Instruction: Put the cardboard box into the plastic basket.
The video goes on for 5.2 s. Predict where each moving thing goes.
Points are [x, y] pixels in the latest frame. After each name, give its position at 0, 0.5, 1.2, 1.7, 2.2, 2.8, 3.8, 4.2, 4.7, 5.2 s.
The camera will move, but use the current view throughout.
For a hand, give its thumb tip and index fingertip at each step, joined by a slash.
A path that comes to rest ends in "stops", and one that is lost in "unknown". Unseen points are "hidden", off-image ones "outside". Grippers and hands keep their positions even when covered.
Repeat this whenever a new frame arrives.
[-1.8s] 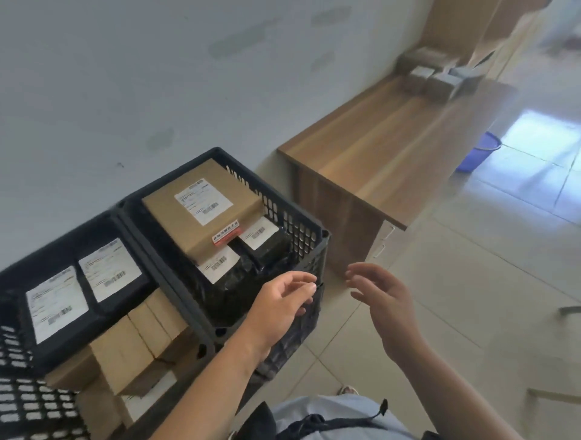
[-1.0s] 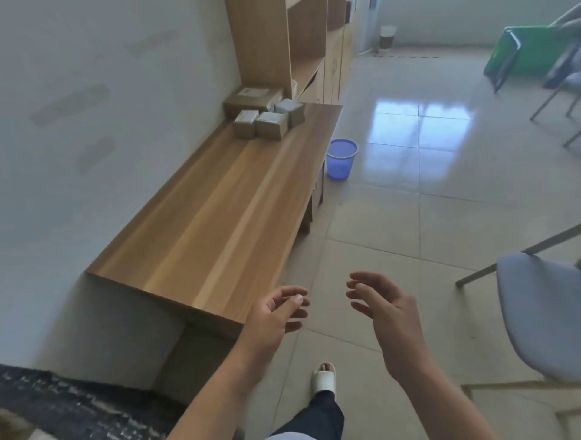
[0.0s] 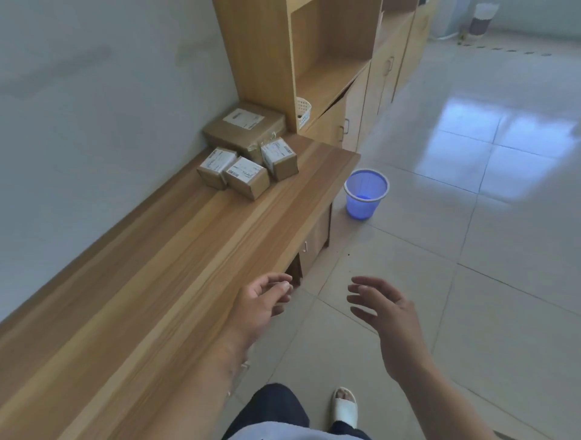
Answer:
small cardboard box with white label: [247, 178] [247, 178] [247, 176] [273, 159] [338, 105] [368, 80] [380, 153] [447, 261] outside outside
left hand: [284, 286]/[292, 284] [270, 188]/[256, 190] [267, 178]/[231, 185] [286, 172]/[250, 163] [351, 131]/[315, 84] [385, 96]/[335, 76] [398, 176]/[340, 174] [459, 312]/[391, 316] outside outside
right hand: [360, 290]/[352, 284] [353, 187]/[345, 184] [329, 136]/[323, 134] [313, 123]/[305, 125] [348, 95]/[322, 90] [379, 75]/[353, 65] [391, 124]/[348, 124] [480, 205]/[391, 228] [522, 409]/[448, 429] outside

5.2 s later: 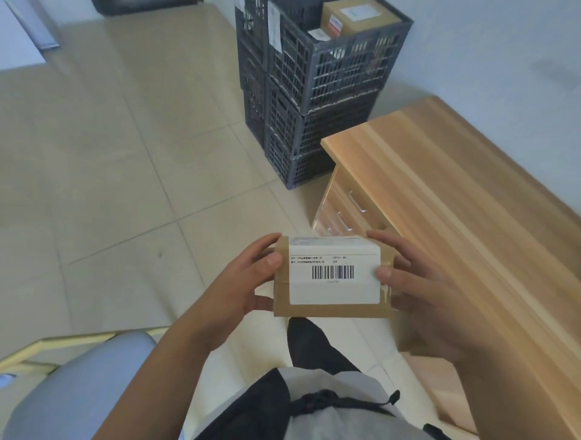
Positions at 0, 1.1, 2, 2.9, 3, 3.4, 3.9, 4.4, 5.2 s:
small cardboard box with white label: [333, 277] [264, 29] outside [325, 23] [323, 20] [319, 36] [311, 18] [305, 18] [307, 64]
left hand: [280, 255]/[286, 234] [245, 35]/[245, 17] outside [304, 3]/[314, 7] [302, 9]/[312, 13] [292, 17]/[303, 23] [295, 15]/[303, 21] [307, 6]/[311, 21] [305, 58]/[304, 62]
right hand: [379, 275]/[366, 238] [284, 36]/[285, 19] outside [323, 8]/[348, 18] [320, 8]/[346, 11] [317, 22]/[338, 31] [304, 19]/[325, 5] [300, 18]/[316, 14] [342, 37]/[347, 50]

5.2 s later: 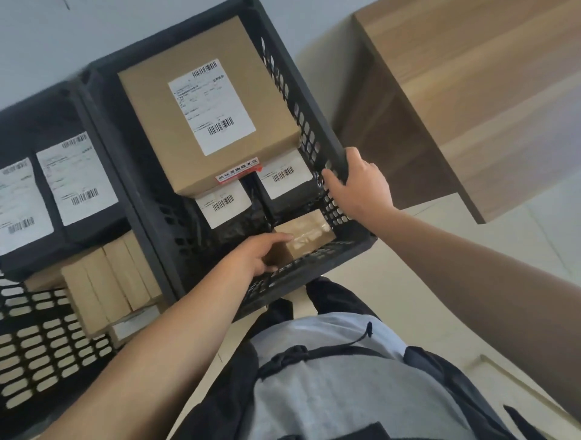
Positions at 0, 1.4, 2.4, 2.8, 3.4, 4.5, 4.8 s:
small cardboard box with white label: [302, 236] [309, 229] [314, 245] [314, 245] hidden hidden hidden
left hand: [295, 239]/[288, 240] [295, 245]/[284, 243] [302, 258]/[312, 250] [434, 289]/[452, 285] outside outside outside
right hand: [324, 168]/[340, 160] [323, 165]/[340, 169] [403, 253]/[399, 249] [525, 310]/[517, 301] outside outside outside

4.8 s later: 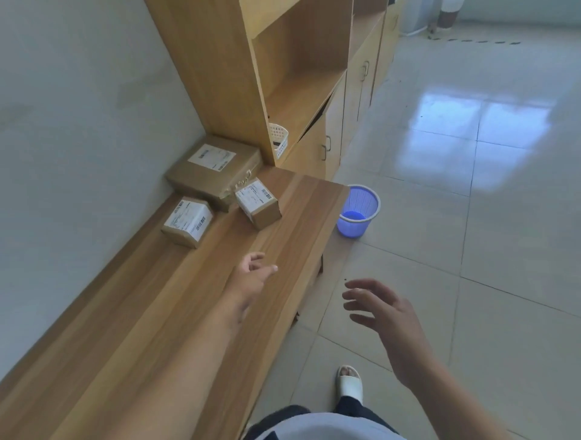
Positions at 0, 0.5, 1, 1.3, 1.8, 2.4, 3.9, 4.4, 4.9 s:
small cardboard box with white label: [258, 203] [261, 202] [274, 191] [309, 177] [354, 175] [399, 180] [404, 212] outside hidden
left hand: [275, 266]/[267, 257] [274, 183]/[238, 183] [277, 170]/[248, 178] [307, 150]/[294, 175] [357, 164]/[318, 161] [444, 190]/[381, 173] [494, 218]/[391, 200] outside unknown
right hand: [352, 294]/[344, 290] [345, 207]/[339, 205] [329, 176]/[327, 167] [326, 175]/[320, 138] [397, 146]/[362, 140] [459, 114]/[392, 136] [437, 171]/[396, 171] [488, 431]/outside unknown

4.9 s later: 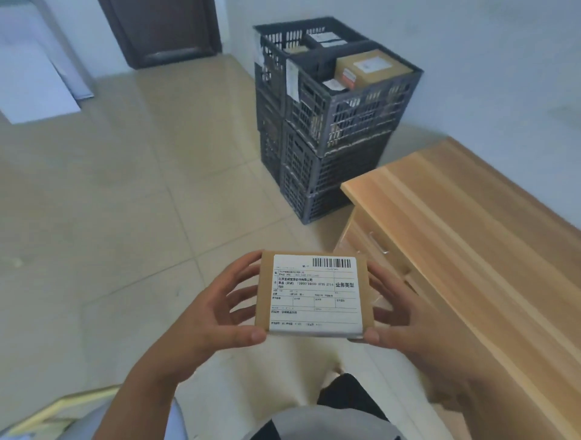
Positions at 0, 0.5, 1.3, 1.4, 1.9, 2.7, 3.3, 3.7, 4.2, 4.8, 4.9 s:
small cardboard box with white label: [314, 294] [273, 158] [205, 59] [208, 52] [265, 36] [310, 29] [313, 80] [308, 95] [306, 101] [304, 51] [304, 51]
left hand: [272, 344]/[268, 255] [243, 167]/[239, 124] [172, 51]/[183, 34] [177, 43]/[190, 27] [243, 18]/[259, 7] [301, 25]/[319, 13] [297, 56]/[309, 52] [296, 58]/[309, 54] [296, 58]/[309, 55] [307, 43]/[316, 40] [312, 42]/[320, 40]
right hand: [361, 345]/[354, 256] [304, 158]/[298, 130] [214, 53]/[222, 40] [216, 51]/[225, 38] [281, 32]/[285, 40] [311, 29]/[326, 29] [311, 85]/[325, 83] [310, 100]/[318, 93] [316, 105]/[311, 103] [326, 62]/[327, 58] [322, 60]/[323, 57]

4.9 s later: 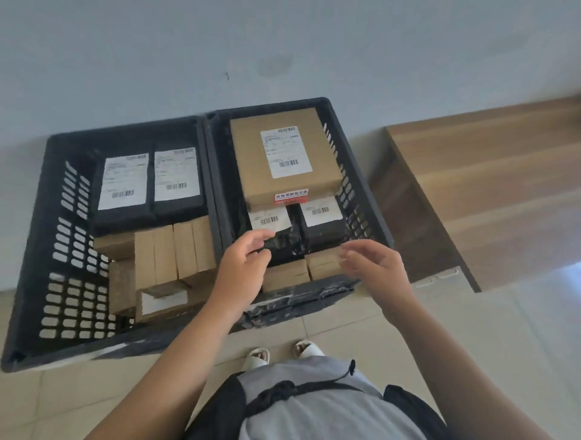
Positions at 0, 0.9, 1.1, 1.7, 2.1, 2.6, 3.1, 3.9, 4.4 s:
left hand: [266, 250]/[276, 232] [281, 277]/[296, 265] [292, 276]/[296, 267] [514, 247]/[533, 247] outside outside outside outside outside
right hand: [348, 254]/[340, 249] [329, 313]/[339, 264] [328, 312]/[337, 264] [567, 294]/[566, 283] outside outside outside outside outside

